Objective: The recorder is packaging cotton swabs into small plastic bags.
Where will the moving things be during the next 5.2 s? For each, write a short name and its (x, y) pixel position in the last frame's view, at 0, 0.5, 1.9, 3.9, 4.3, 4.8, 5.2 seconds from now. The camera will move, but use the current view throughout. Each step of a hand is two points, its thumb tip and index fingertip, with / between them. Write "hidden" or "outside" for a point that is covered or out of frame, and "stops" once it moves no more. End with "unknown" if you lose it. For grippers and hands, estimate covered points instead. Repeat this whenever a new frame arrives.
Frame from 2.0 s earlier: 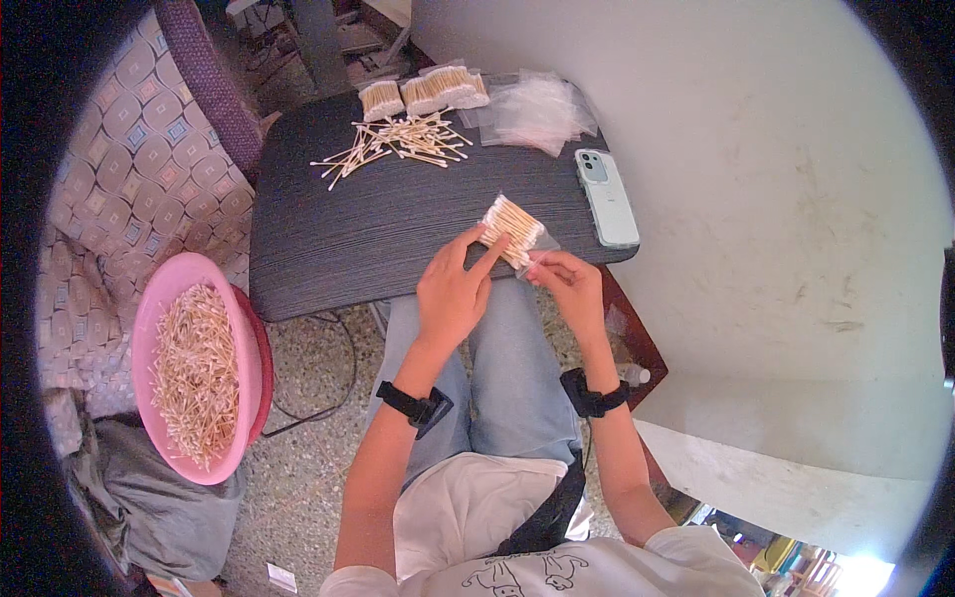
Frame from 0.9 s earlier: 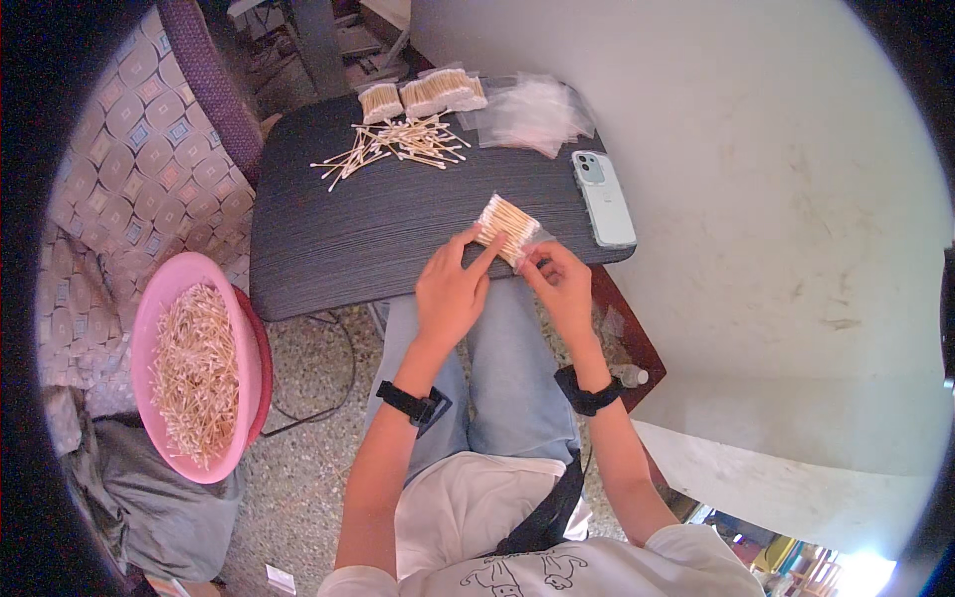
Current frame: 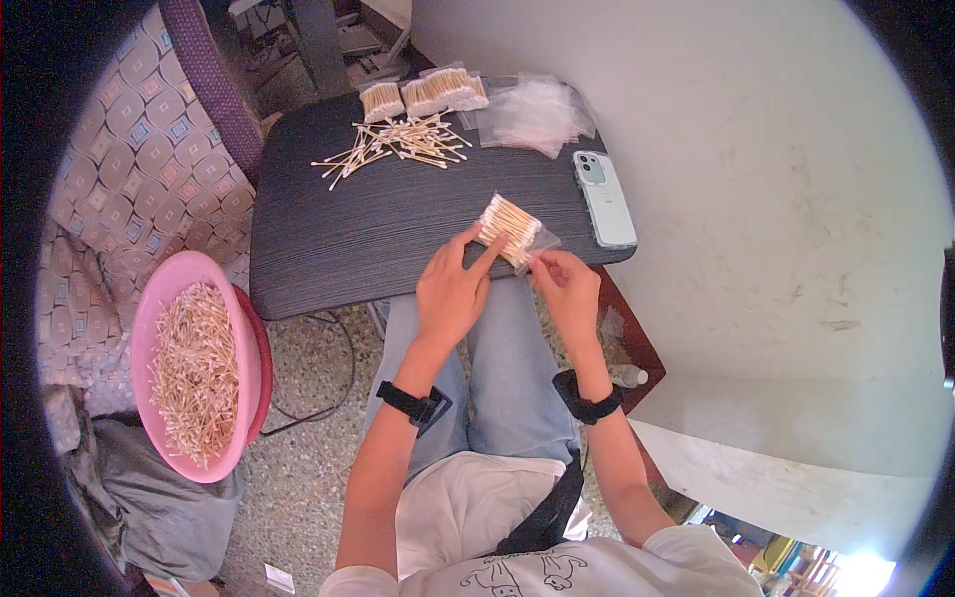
right hand: (532, 261)/(536, 254) (546, 265)/(540, 266) (538, 283)/(539, 278) (529, 260)/(528, 262) (530, 254)/(531, 255) (552, 268)/(552, 269) (527, 262)/(529, 260)

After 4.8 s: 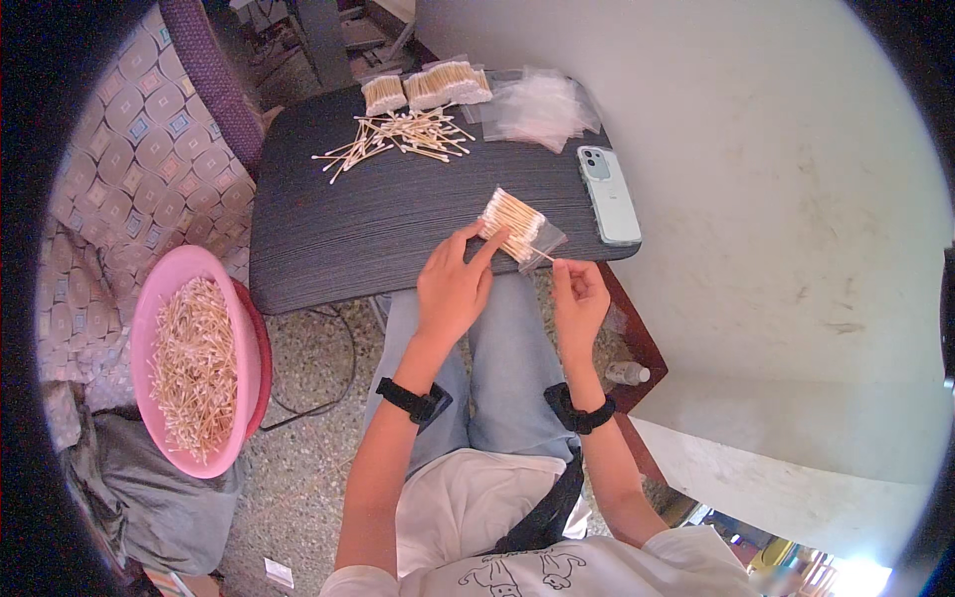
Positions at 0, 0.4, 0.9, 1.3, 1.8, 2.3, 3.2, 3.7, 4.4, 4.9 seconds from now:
small clear bag of cotton swabs: (516, 225) (515, 224) (514, 223) (516, 223) (476, 233) (470, 232) (468, 237) (463, 264) (498, 237) (483, 227)
left hand: (482, 265)/(504, 229) (483, 266)/(506, 230) (482, 270)/(508, 230) (483, 267)/(502, 225) (484, 249)/(476, 212) (474, 234)/(473, 216) (460, 215)/(467, 215) (442, 213)/(447, 234) (486, 241)/(481, 236) (459, 217)/(460, 219)
right hand: (556, 264)/(555, 265) (531, 257)/(533, 256) (533, 257)/(533, 255) (534, 262)/(533, 255) (505, 226)/(502, 215) (487, 230)/(483, 218) (473, 217)/(472, 222) (476, 221)/(483, 234) (501, 230)/(501, 217) (470, 244)/(475, 215)

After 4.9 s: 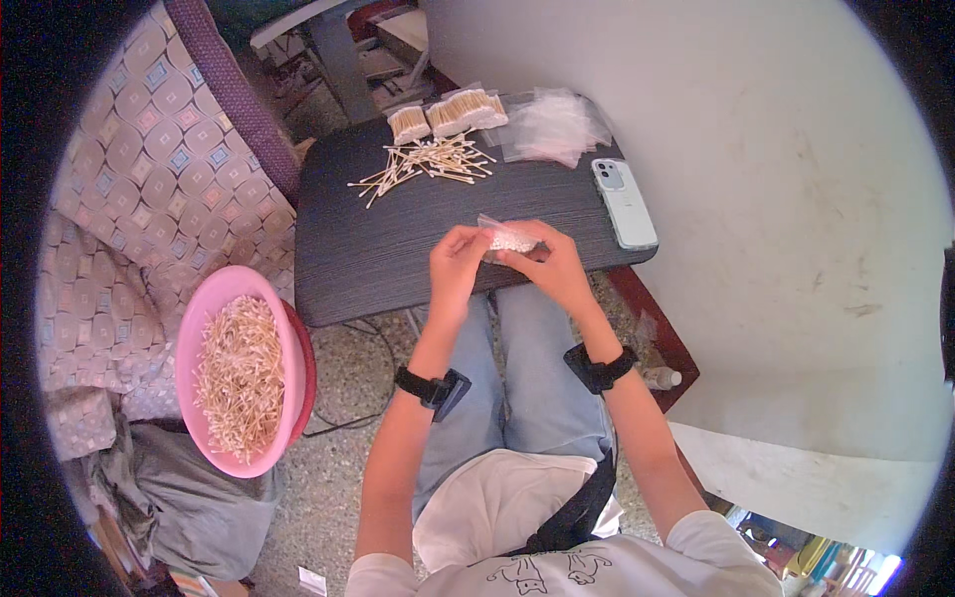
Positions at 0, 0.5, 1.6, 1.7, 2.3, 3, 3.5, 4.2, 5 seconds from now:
small clear bag of cotton swabs: (510, 240) (514, 247) (467, 240) (465, 240) (466, 241) (466, 239) (466, 240) stops
small bunch of cotton swabs: hidden hidden hidden hidden (435, 148) (456, 135) (479, 134) (494, 204) (510, 201)
left hand: (487, 232)/(489, 235) (522, 249)/(515, 237) (451, 244)/(452, 222) (452, 243)/(452, 222) (454, 241)/(452, 224) (452, 240)/(452, 223) (452, 239)/(451, 223) (450, 240)/(450, 223) (444, 240)/(446, 224)
right hand: (499, 256)/(502, 230) (534, 217)/(525, 228) (464, 181)/(473, 139) (463, 178)/(472, 145) (467, 159)/(465, 150) (474, 141)/(475, 140) (515, 147)/(513, 144) (525, 219)/(518, 188) (521, 217)/(524, 189)

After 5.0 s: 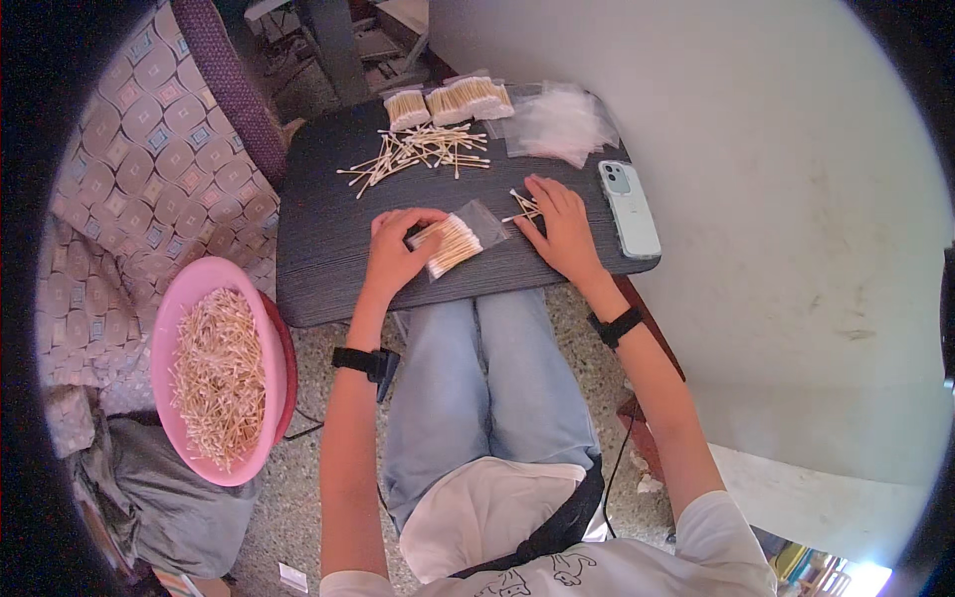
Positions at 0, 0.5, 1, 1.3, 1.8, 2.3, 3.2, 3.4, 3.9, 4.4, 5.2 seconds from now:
small bunch of cotton swabs: (527, 207) (528, 208) (505, 198) (515, 197) stops
small bunch of cotton swabs: hidden hidden hidden hidden (455, 138) (472, 132) (496, 121) (499, 127) (540, 173) hidden hidden
right hand: (520, 216)/(525, 187) (532, 212)/(530, 193) (521, 195)/(521, 164) (450, 183)/(480, 136) (463, 152)/(468, 138) (477, 131)/(481, 126) (505, 122)/(512, 124) (511, 127)/(514, 130) (557, 173)/(554, 167) (507, 177)/(503, 169) (521, 169)/(514, 156)

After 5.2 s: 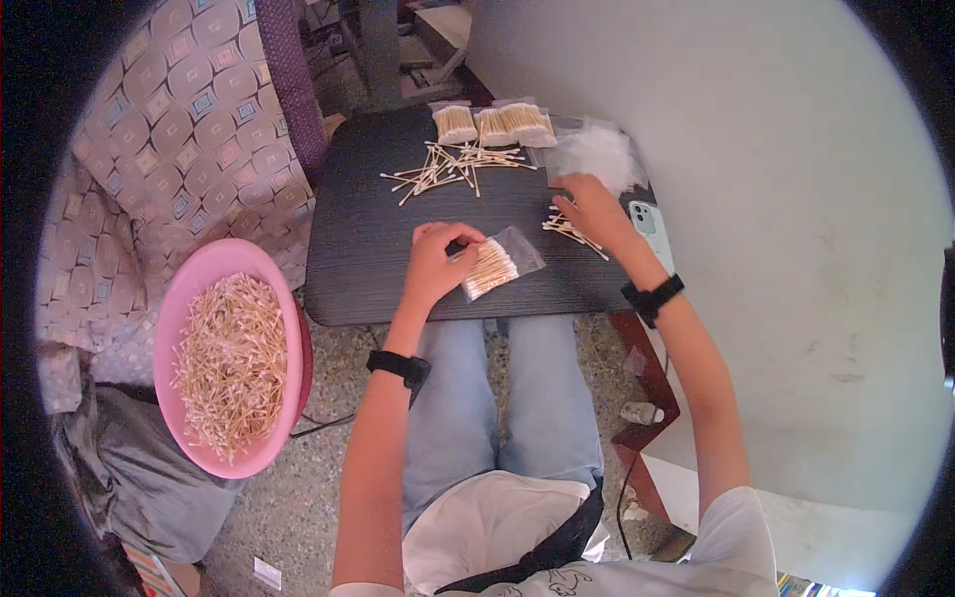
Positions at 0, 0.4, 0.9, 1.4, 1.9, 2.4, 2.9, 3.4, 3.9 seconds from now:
right hand: (559, 199)/(554, 186) (573, 231)/(563, 217) (561, 213)/(556, 207) (586, 212)/(579, 200) (588, 211)/(579, 199) (587, 232)/(581, 206) (592, 230)/(590, 223) (603, 218)/(604, 215) (593, 229)/(596, 227)

